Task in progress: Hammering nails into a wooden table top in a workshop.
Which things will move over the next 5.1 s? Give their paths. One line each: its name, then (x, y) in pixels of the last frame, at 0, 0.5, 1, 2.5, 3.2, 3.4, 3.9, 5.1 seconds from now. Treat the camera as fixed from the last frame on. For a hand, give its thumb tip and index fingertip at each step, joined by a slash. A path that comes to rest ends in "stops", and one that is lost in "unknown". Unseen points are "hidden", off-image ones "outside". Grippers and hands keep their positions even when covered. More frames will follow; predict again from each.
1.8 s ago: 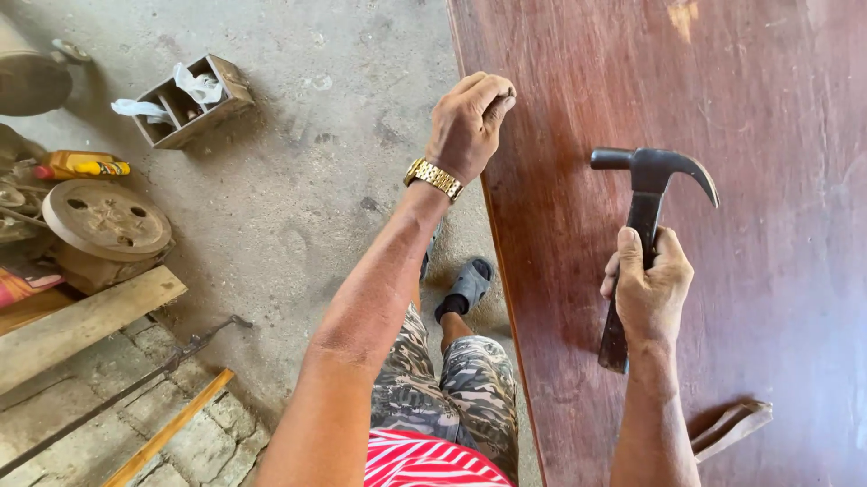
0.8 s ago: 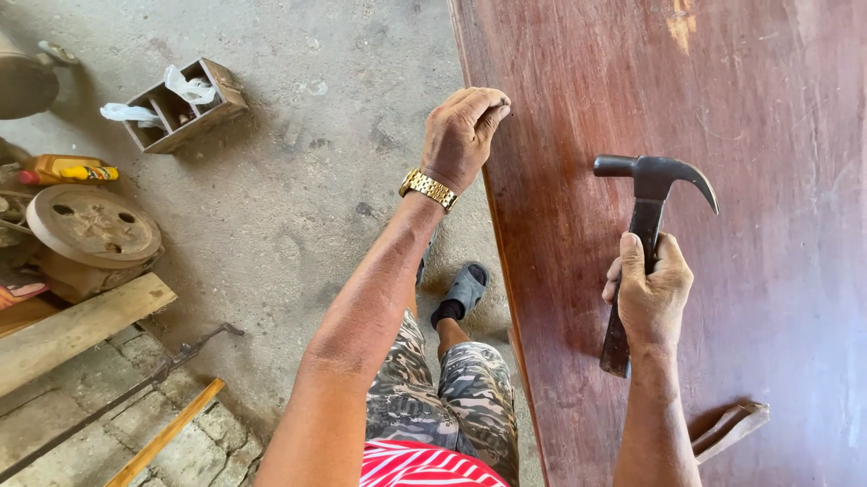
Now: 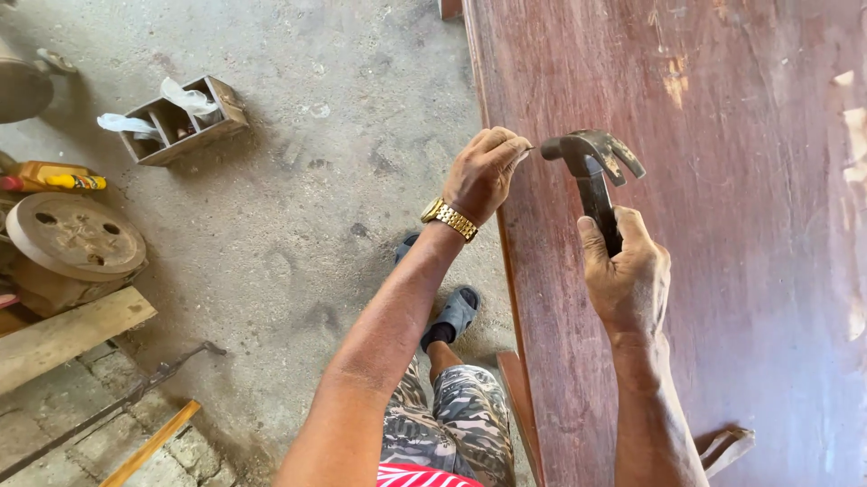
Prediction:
black claw hammer: (597, 200) (581, 188) (597, 188) (610, 205) (575, 219) (613, 245) (621, 256) (570, 235)
left hand: (524, 154)/(526, 148) (522, 153)/(524, 145) (512, 149)/(510, 138) (477, 155)/(493, 160) (502, 165)/(523, 160) (446, 122)/(458, 110) (565, 68)/(576, 31) (504, 167)/(530, 157)
right hand: (581, 220)/(599, 220) (581, 210)/(596, 202) (578, 210)/(594, 206) (581, 222)/(597, 224) (559, 232)/(575, 229) (594, 250)/(609, 250) (601, 274)/(609, 274) (591, 291)/(594, 292)

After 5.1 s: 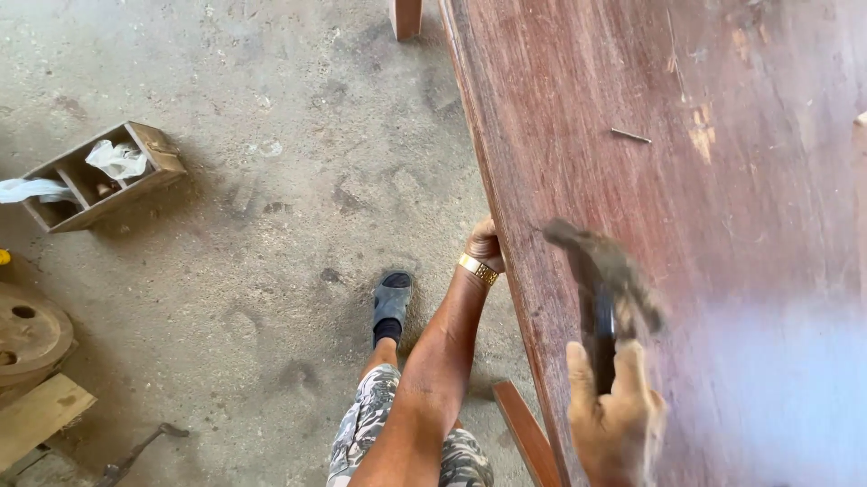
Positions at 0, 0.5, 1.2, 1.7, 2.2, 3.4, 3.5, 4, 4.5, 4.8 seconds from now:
black claw hammer: (600, 318) (584, 294) (700, 378) (532, 366) (477, 315) (537, 365) (531, 363) (546, 353) (631, 458) (557, 346)
left hand: (500, 224)/(525, 208) (496, 222)/(521, 206) (499, 220)/(522, 213) (486, 115)/(442, 97) (497, 111)/(488, 112) (473, 215)/(505, 216) (477, 226)/(508, 226) (503, 247)/(522, 240) stops
right hand: (642, 395)/(640, 387) (603, 365)/(624, 352) (623, 380)/(624, 395) (554, 376)/(515, 362) (508, 318)/(473, 293) (505, 355)/(510, 345) (498, 363)/(509, 355) (512, 366)/(539, 366) (555, 413)/(551, 427) (510, 348)/(526, 352)

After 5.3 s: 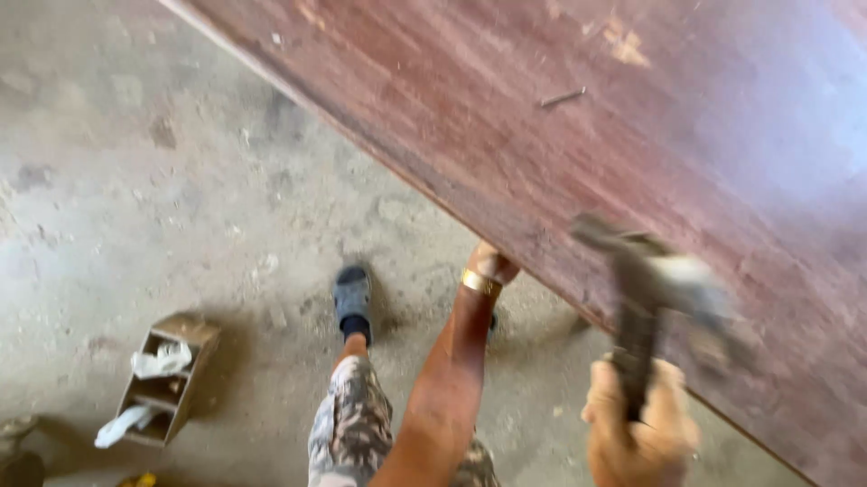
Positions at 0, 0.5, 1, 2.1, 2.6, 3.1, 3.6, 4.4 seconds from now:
black claw hammer: (637, 338) (702, 359) (743, 389) (733, 405) (671, 404) outside (598, 293) (767, 403)
left hand: (510, 230)/(524, 204) (511, 234)/(523, 215) (506, 234)/(520, 224) (493, 248)/(496, 231) (562, 261)/(556, 236) (656, 354)/(584, 299) (609, 313)/(548, 289) outside
right hand: (602, 365)/(608, 370) (604, 380)/(624, 376) (657, 404)/(660, 429) (671, 418)/(662, 437) (669, 465)/(667, 419) outside (566, 247)/(600, 301) (838, 312)/(777, 259)

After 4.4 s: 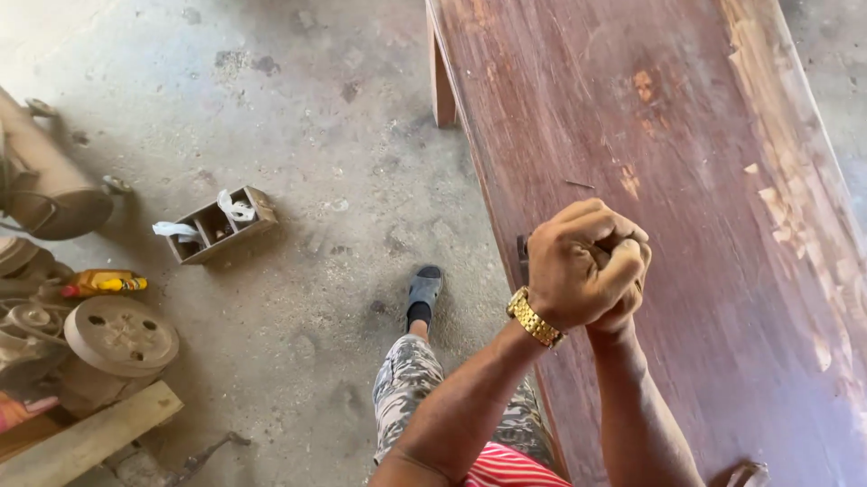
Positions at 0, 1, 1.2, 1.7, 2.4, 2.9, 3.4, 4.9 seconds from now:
black claw hammer: (549, 257) (552, 326) (561, 373) (675, 393) (643, 408) (620, 451) outside outside
thin steel nail: hidden hidden hidden (561, 300) hidden hidden hidden (761, 331)
left hand: (629, 247)/(632, 246) (594, 236)/(599, 241) (646, 326)/(649, 319) (546, 303)/(546, 274) (585, 219)/(588, 214) (603, 204)/(600, 204) outside outside
right hand: (600, 266)/(592, 240) (578, 300)/(566, 286) (616, 438)/(601, 419) (789, 486)/(760, 470) (647, 464)/(681, 469) outside outside outside

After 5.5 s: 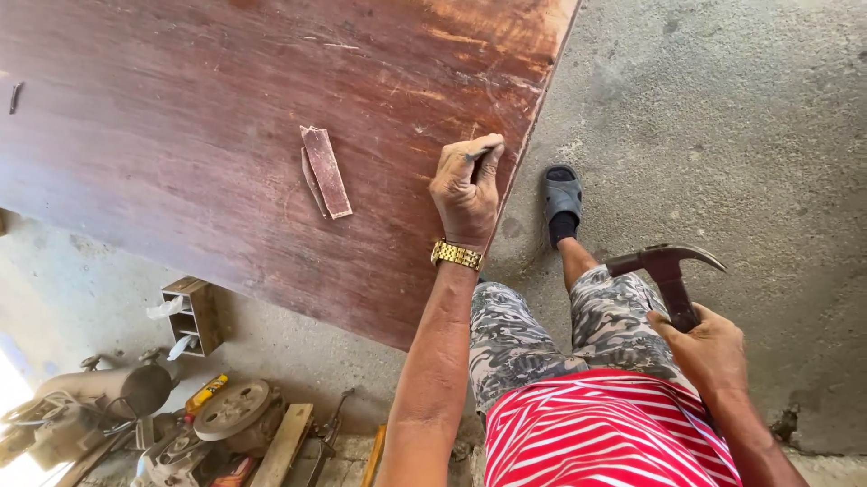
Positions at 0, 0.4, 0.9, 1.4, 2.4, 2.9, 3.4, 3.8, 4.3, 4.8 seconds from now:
black claw hammer: (676, 300) (656, 269) (587, 223) (582, 231) (582, 226) (619, 244) (578, 212) (711, 277) (735, 294) (664, 278)
dark metal nail punch: (478, 154) (474, 158) (490, 170) (491, 166) (499, 163) (487, 169) (492, 164) (478, 137) (506, 163) (364, 349)
left hand: (501, 147)/(495, 137) (500, 148)/(492, 139) (498, 161)/(492, 144) (497, 157)/(494, 142) (499, 153)/(496, 144) (502, 160)/(491, 141) (498, 157)/(491, 147) (499, 141)/(492, 140) (501, 171)/(499, 156) (388, 334)/(388, 327)
right hand: (652, 320)/(667, 320) (631, 280)/(635, 289) (570, 245)/(596, 231) (564, 257)/(588, 232) (570, 250)/(599, 234) (604, 274)/(619, 274) (581, 241)/(601, 229) (693, 288)/(692, 308) (722, 290)/(711, 310) (656, 282)/(657, 298)

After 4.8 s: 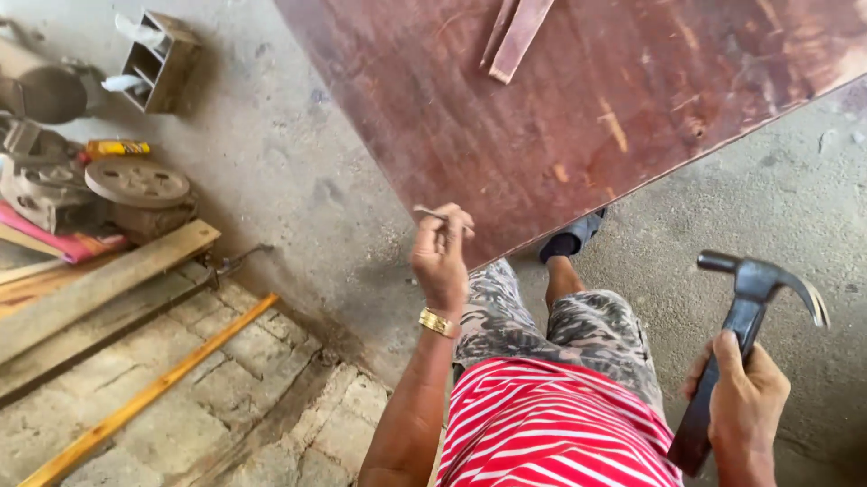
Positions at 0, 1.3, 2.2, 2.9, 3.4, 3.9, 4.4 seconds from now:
black claw hammer: (732, 338) (834, 324) outside outside outside outside outside
dark metal nail punch: (436, 215) (543, 169) outside outside outside outside hidden
left hand: (463, 218)/(466, 212) (565, 165)/(566, 158) outside outside outside outside outside
right hand: (723, 336)/(707, 349) (827, 320)/(796, 329) outside outside outside outside outside

